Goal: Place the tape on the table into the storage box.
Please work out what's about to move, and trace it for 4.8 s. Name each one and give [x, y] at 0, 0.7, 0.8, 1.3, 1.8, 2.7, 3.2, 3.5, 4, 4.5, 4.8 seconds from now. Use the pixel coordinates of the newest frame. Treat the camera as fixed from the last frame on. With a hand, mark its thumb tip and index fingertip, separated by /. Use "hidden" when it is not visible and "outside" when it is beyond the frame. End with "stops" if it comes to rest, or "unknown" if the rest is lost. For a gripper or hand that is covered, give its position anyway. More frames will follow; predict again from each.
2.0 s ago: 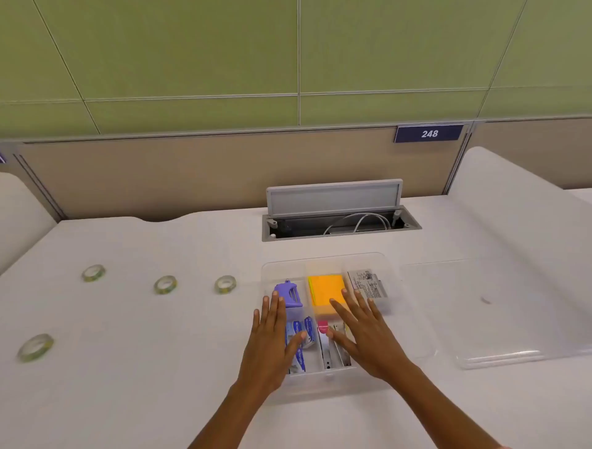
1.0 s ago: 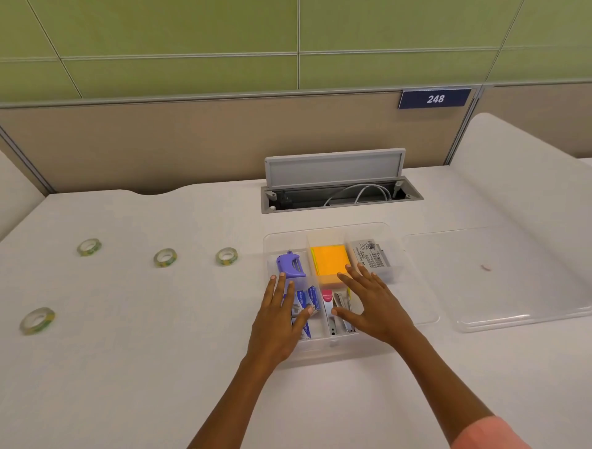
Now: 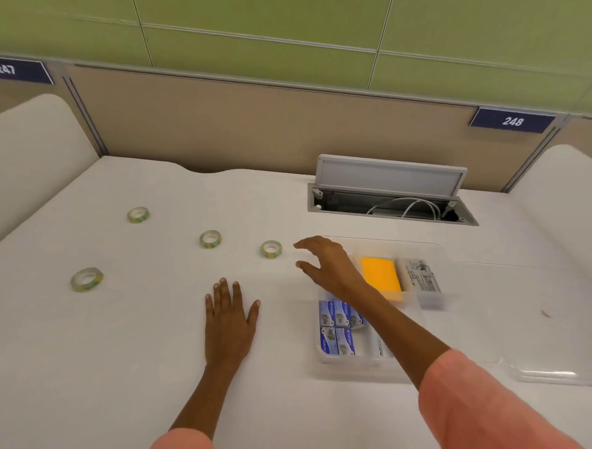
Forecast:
roll of clear tape: [271, 249] [270, 257] [271, 261] [312, 260] [436, 313] [426, 315] stops
roll of clear tape: [210, 239] [210, 239] [210, 239] [210, 239] [210, 239] [210, 239] [210, 239] [210, 239] [210, 239] [214, 242] [241, 258]
left hand: [255, 301]/[232, 281] [254, 299]/[231, 279] [253, 300]/[230, 279] [253, 304]/[230, 284] [254, 307]/[232, 286] [254, 306]/[233, 287] [255, 306]/[233, 286] [239, 300]/[220, 281] [230, 292]/[204, 274] stops
right hand: [297, 263]/[295, 244] [271, 265]/[275, 258] [271, 267]/[275, 261] [316, 276]/[319, 246] [431, 330]/[436, 301] [426, 328]/[429, 308] [388, 282]/[391, 266] [302, 276]/[299, 254] [237, 264]/[232, 241] [221, 258]/[221, 244] [238, 267]/[243, 257]

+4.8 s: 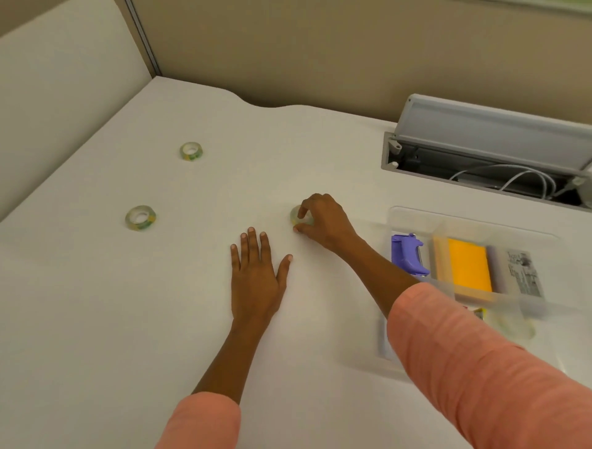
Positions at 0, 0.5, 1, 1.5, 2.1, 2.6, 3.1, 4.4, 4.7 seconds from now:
roll of clear tape: [301, 217] [379, 219] [561, 343] [535, 356] [541, 357] [538, 368] stops
roll of clear tape: [141, 218] [141, 218] [141, 218] [141, 218] [141, 218] [141, 218] [141, 218] [198, 233] [246, 244]
left hand: [287, 257]/[259, 231] [343, 254]/[314, 228] [491, 344]/[451, 277] [489, 334]/[447, 272] [503, 348]/[447, 271] [443, 325]/[384, 244] [236, 283]/[205, 260] [174, 270]/[141, 259] [175, 274]/[142, 260]
right hand: [297, 228]/[303, 216] [378, 237]/[386, 196] [541, 361]/[562, 323] [525, 375]/[541, 346] [531, 374]/[537, 340] [453, 299]/[446, 266] [297, 275]/[289, 244] [200, 243]/[204, 229] [246, 256]/[254, 238]

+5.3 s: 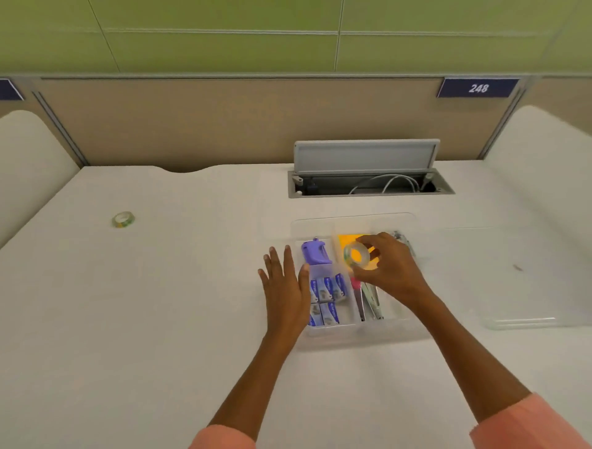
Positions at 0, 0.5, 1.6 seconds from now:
roll of clear tape: [356, 255] [428, 281] [424, 280]
left hand: [309, 267]/[289, 246] [356, 283]/[332, 255] [351, 282]/[329, 256]
right hand: [357, 274]/[362, 245] [423, 293]/[424, 265] [419, 284]/[411, 262]

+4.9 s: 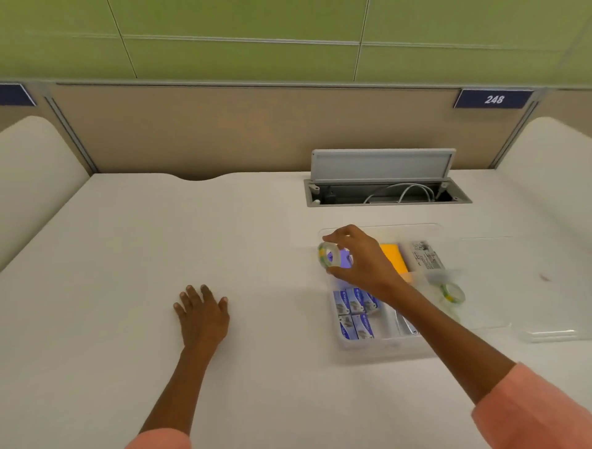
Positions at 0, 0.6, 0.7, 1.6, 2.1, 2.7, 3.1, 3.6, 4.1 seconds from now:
roll of clear tape: [329, 256] [491, 305] [492, 309] [474, 319] [468, 321] [461, 323] stops
left hand: [220, 297]/[196, 285] [399, 302]/[377, 270] [399, 302]/[376, 271] [398, 306]/[374, 273] [415, 313]/[369, 273] [423, 313]/[371, 274] [457, 302]/[461, 291] [469, 306]/[455, 296] [468, 308]/[453, 307]
right hand: [326, 271]/[325, 238] [472, 318]/[476, 291] [473, 323]/[477, 299] [465, 327]/[469, 307] [466, 322]/[450, 321] [480, 314]/[451, 307] [492, 312]/[453, 300] [463, 308]/[446, 298] [507, 289]/[497, 275]

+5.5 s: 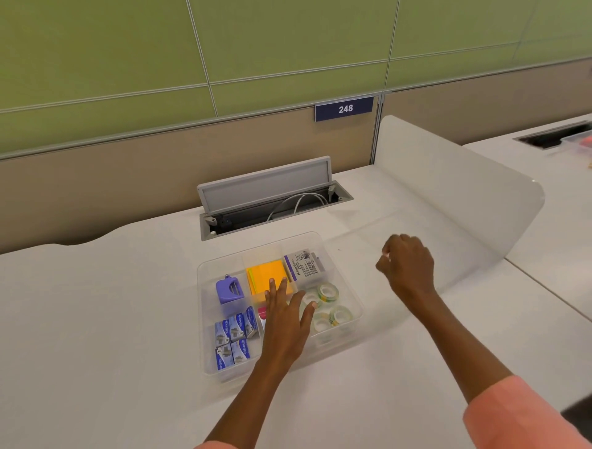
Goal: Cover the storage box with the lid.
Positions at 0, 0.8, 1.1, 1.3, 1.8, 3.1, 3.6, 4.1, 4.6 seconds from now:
clear plastic lid: [407, 255] [264, 170] [260, 257] [263, 277] [275, 291] stops
left hand: [312, 300]/[305, 286] [203, 246]/[190, 237] [194, 294]/[174, 296] [195, 317]/[185, 315] [204, 335]/[198, 328] [249, 267]/[229, 249] [252, 270]/[230, 247] [242, 272]/[222, 253] [269, 332]/[237, 297]
right hand: [393, 257]/[390, 252] [345, 208]/[350, 205] [335, 264]/[336, 264] [336, 276]/[340, 276] [349, 293]/[355, 290] [283, 258]/[288, 232] [275, 263]/[284, 234] [285, 271]/[288, 240] [295, 328]/[293, 287]

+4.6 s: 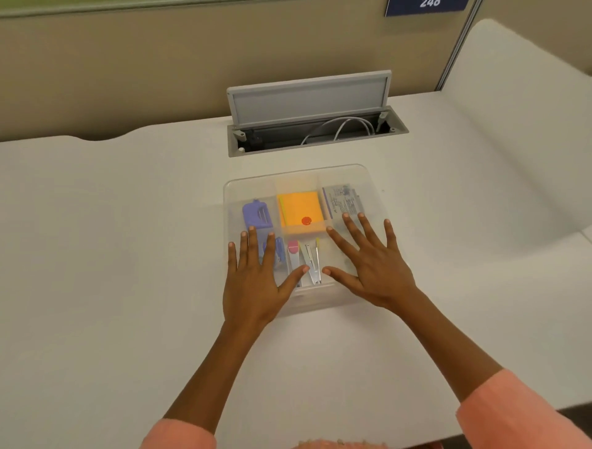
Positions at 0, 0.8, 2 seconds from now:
left hand: [302, 270]/[269, 227] [264, 246]/[232, 220] [276, 197]/[249, 171]
right hand: [329, 269]/[332, 225] [353, 230]/[380, 200] [327, 189]/[338, 160]

